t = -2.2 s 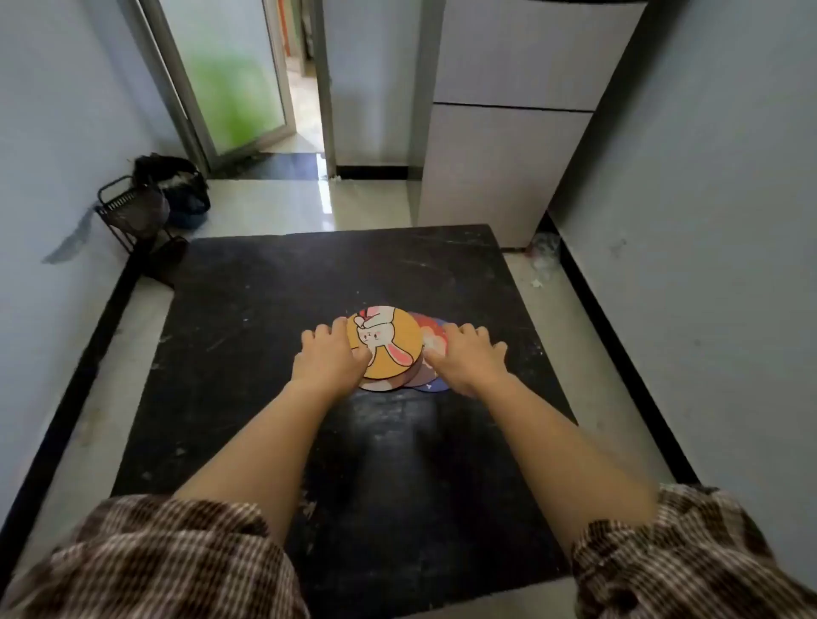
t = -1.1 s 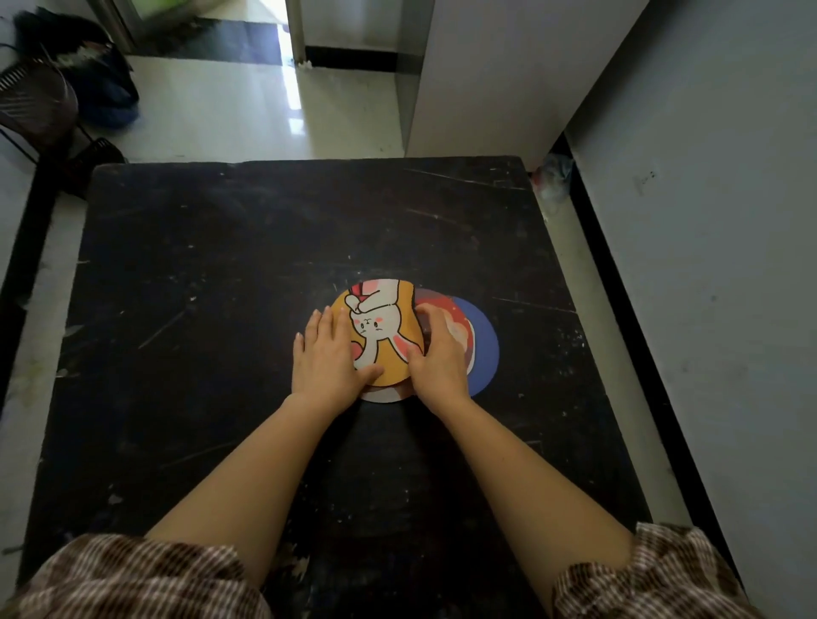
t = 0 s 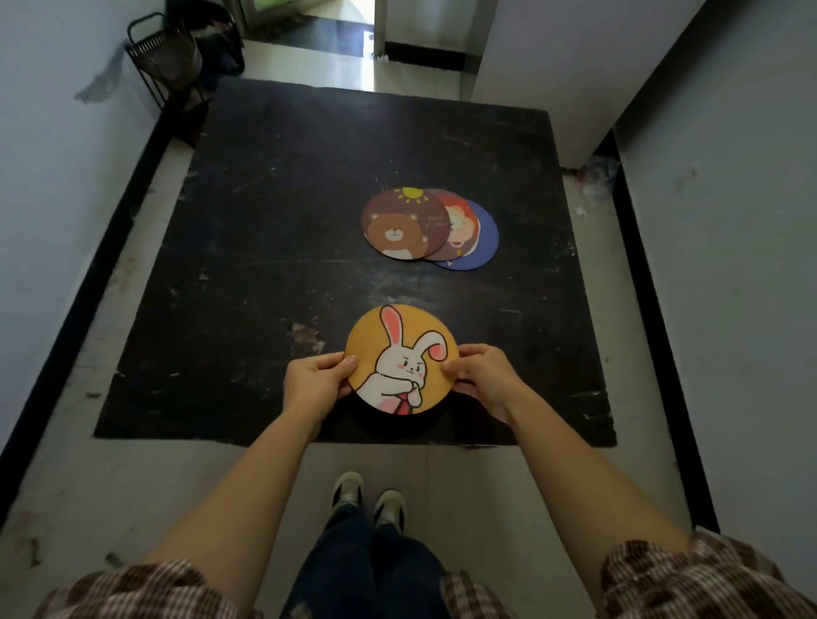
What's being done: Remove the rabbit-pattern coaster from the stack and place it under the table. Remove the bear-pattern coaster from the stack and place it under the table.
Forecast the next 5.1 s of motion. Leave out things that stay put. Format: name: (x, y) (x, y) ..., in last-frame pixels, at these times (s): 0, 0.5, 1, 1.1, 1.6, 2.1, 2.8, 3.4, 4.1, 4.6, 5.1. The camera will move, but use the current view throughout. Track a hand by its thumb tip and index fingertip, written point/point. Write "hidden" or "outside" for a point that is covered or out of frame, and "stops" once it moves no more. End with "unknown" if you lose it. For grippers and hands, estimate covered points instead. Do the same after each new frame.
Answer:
yellow rabbit coaster: (402, 360) (377, 380) (374, 385) stops
left hand: (354, 359)/(349, 354) (334, 393)/(323, 385) (332, 398)/(321, 389) (332, 399)/(321, 391) (332, 401)/(316, 391) (356, 366)/(343, 353) (562, 320)/(542, 304) (619, 291)/(589, 282) (525, 242)/(491, 242) (441, 232)/(406, 247) (399, 250)/(380, 270)
right hand: (442, 368)/(447, 355) (427, 390)/(428, 372) (425, 398)/(429, 389) (425, 398)/(429, 389) (426, 393)/(429, 386) (436, 373)/(448, 371) (605, 331)/(609, 324) (647, 291)/(641, 274) (547, 225)/(535, 212) (458, 193)/(445, 185) (415, 190)/(412, 191)

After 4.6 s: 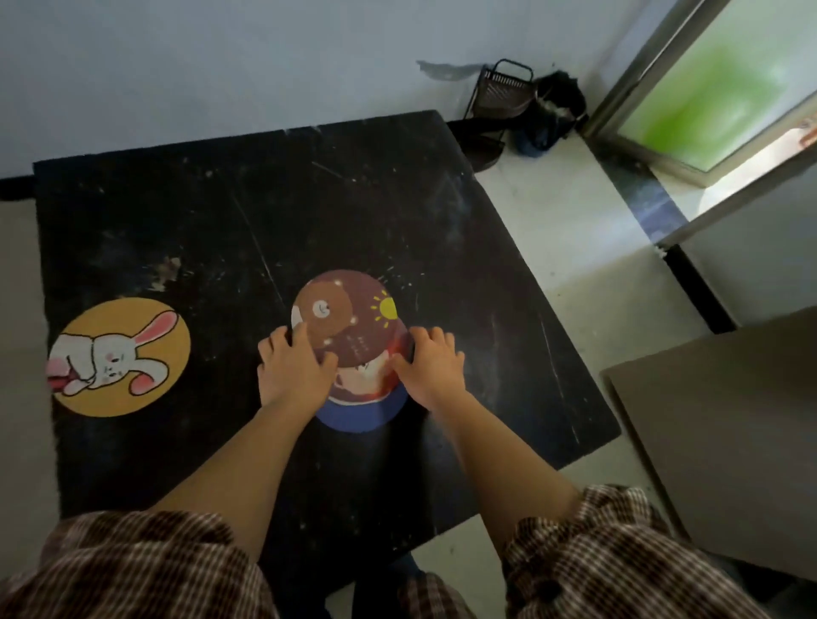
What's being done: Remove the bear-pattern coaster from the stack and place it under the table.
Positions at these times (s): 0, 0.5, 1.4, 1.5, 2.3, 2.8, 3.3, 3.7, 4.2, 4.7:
brown bear and sun coaster: (345, 319) (345, 317) (365, 401) (371, 434) (400, 485) (401, 476) stops
left hand: (329, 351)/(300, 322) (300, 318)/(276, 311) (341, 419)/(331, 400) (346, 455)/(342, 440) (349, 503)/(350, 519) (351, 500)/(352, 519) (356, 500)/(350, 516) (355, 494)/(346, 506) (353, 490)/(339, 505) (474, 421)/(453, 405)
right hand: (395, 351)/(410, 336) (381, 305)/(390, 306) (411, 404)/(411, 397) (423, 429)/(416, 411) (440, 452)/(442, 444) (442, 440)/(442, 431) (449, 446)/(449, 439) (450, 443)/(449, 436) (447, 445)/(453, 437) (530, 406)/(538, 386)

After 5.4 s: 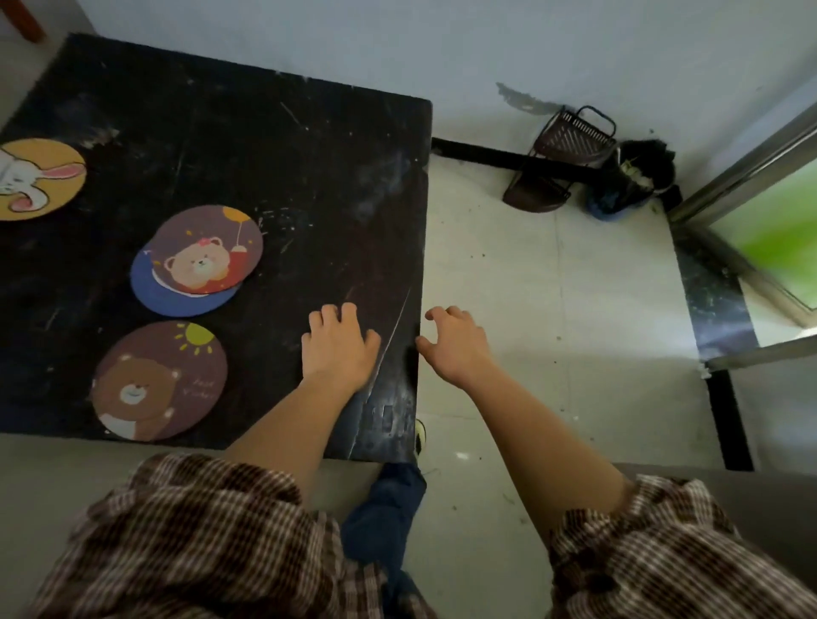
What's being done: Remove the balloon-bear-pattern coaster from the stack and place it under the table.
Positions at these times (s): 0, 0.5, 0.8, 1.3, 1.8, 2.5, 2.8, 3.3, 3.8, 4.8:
mauve balloon bear coaster: (207, 249) (207, 249) (207, 249) (207, 249) (207, 249) (212, 250) (221, 235) (326, 221) (374, 231) (380, 233)
left hand: (369, 328)/(348, 308) (355, 289)/(326, 273) (336, 273)/(300, 263) (311, 259)/(279, 273) (228, 260)/(197, 274) (194, 263)/(156, 284) (172, 263)/(178, 268) (309, 253)/(313, 256) (373, 263)/(379, 263) (384, 265)/(392, 265)
right hand: (417, 332)/(429, 313) (397, 265)/(395, 250) (358, 246)/(351, 232) (328, 231)/(309, 220) (259, 222)/(248, 208) (234, 215)/(233, 208) (245, 203)/(234, 194) (337, 185)/(310, 185) (378, 195)/(350, 194) (377, 199)/(370, 196)

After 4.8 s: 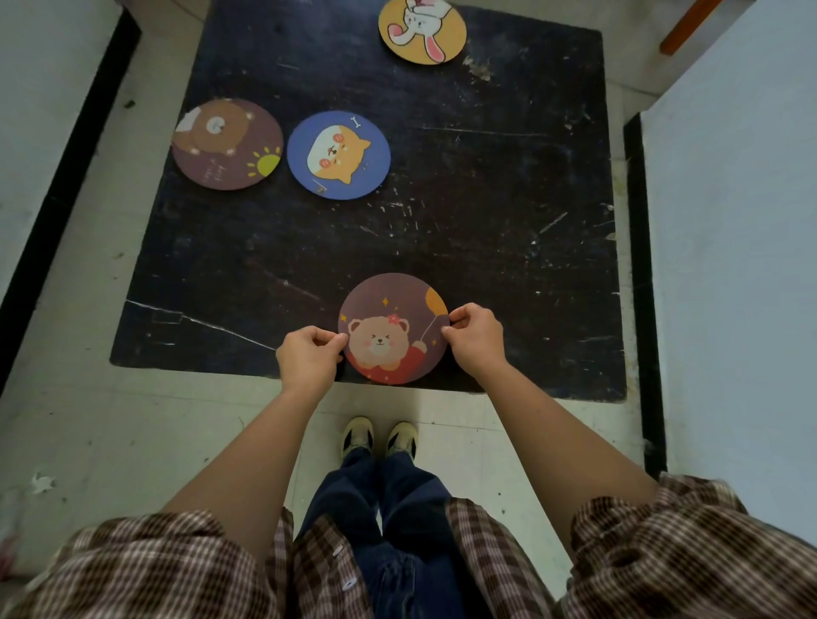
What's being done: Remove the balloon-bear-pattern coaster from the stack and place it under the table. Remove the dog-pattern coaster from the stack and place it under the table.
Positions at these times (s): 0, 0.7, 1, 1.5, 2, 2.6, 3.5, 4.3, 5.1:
blue dog coaster: (338, 156) (338, 156) (338, 156) (338, 156) (338, 156) (338, 156) (338, 156) (367, 161) (529, 193)
left hand: (344, 331)/(342, 340) (347, 334)/(342, 342) (354, 327)/(328, 327) (454, 319)/(444, 308) (559, 340)/(539, 324) (526, 277)/(497, 267) (417, 194)/(386, 206) (376, 186)/(380, 184) (516, 218)/(539, 224)
right hand: (444, 324)/(448, 316) (445, 323)/(450, 318) (447, 316)/(457, 314) (503, 315)/(509, 302) (584, 330)/(582, 311) (555, 250)/(544, 234) (421, 154)/(400, 136) (380, 132)/(387, 122) (504, 172)/(486, 174)

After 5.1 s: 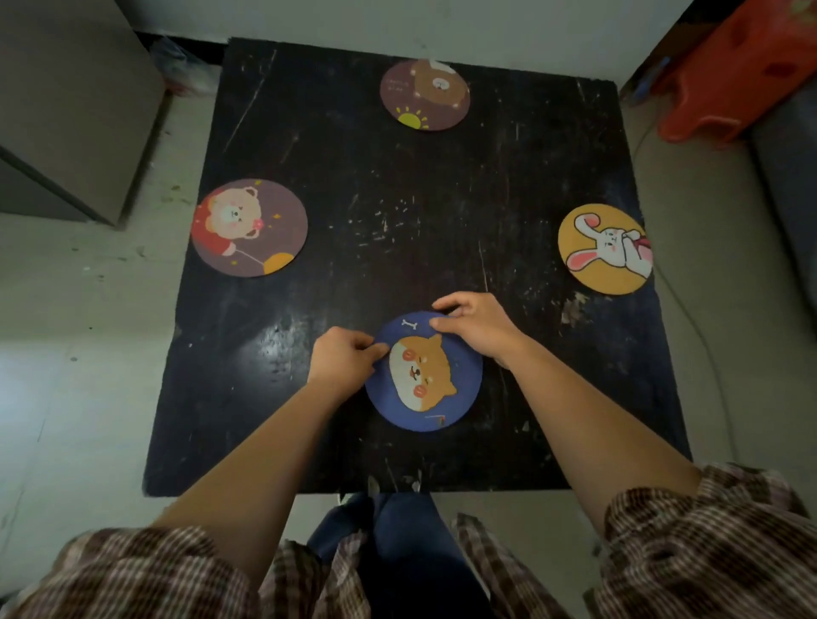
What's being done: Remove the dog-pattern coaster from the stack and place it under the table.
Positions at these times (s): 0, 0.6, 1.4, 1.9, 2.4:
blue dog coaster: (423, 371) (419, 410) (417, 423) (424, 424) (425, 427)
left hand: (380, 345)/(369, 367) (363, 420)/(357, 443) (369, 448)/(358, 471) (375, 452)/(367, 480) (366, 437)/(356, 468)
right hand: (429, 322)/(430, 310) (466, 395)/(468, 372) (465, 390)/(461, 373) (468, 388)/(465, 374) (465, 389)/(472, 376)

